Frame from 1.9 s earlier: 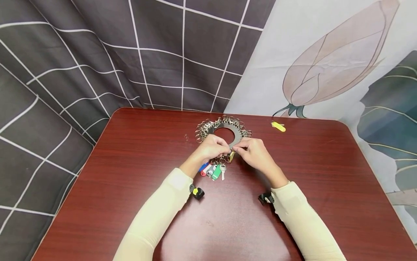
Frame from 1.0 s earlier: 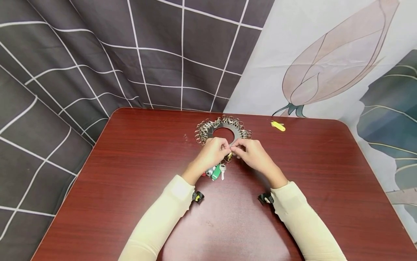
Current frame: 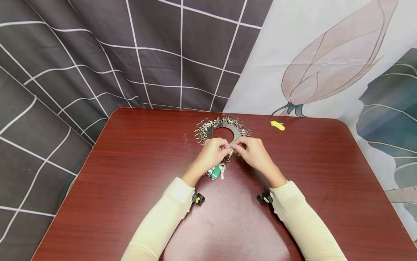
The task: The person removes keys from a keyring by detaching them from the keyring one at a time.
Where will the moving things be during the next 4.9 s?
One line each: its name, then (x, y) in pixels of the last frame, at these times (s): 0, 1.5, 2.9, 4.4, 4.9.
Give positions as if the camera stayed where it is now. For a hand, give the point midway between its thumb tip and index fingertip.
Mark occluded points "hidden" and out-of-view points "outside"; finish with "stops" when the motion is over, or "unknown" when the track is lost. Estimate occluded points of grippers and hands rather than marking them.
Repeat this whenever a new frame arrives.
key with yellow tag: (231, 154) (230, 155) hidden (296, 130) (280, 129)
left hand: (232, 151) (232, 153) (232, 165) (211, 165) (205, 159)

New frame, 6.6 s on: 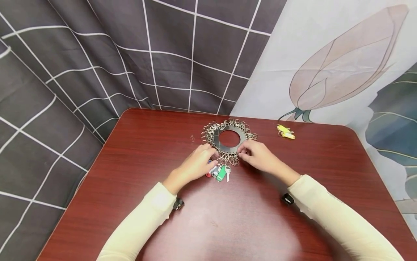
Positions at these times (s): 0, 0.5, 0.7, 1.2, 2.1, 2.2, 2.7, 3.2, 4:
key with green tag: (223, 173) (223, 174) (223, 174) (225, 176) (231, 170) (230, 169) (230, 167) stops
right hand: (242, 154) (231, 164) (230, 166) (235, 167) (237, 158) (237, 157) (237, 157) (235, 156) (239, 154)

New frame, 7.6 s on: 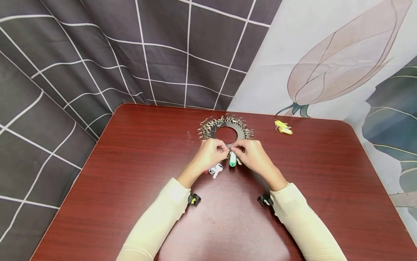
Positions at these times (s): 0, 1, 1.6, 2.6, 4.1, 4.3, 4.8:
key with green tag: (233, 159) (233, 158) (234, 158) (235, 160) (239, 156) (244, 153) (257, 145)
left hand: (230, 153) (230, 153) (231, 154) (231, 154) (233, 157) (233, 160) (231, 167)
right hand: (234, 149) (234, 148) (235, 148) (233, 151) (240, 146) (243, 143) (257, 135)

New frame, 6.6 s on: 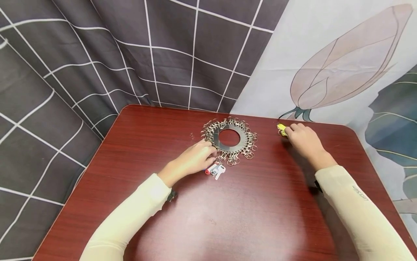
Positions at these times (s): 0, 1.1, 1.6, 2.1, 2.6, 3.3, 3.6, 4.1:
left hand: (217, 159) (209, 165) (213, 163) (217, 161) unknown
right hand: (292, 133) (288, 140) (258, 144) (233, 153) (225, 165) (230, 164) (232, 162) (235, 160)

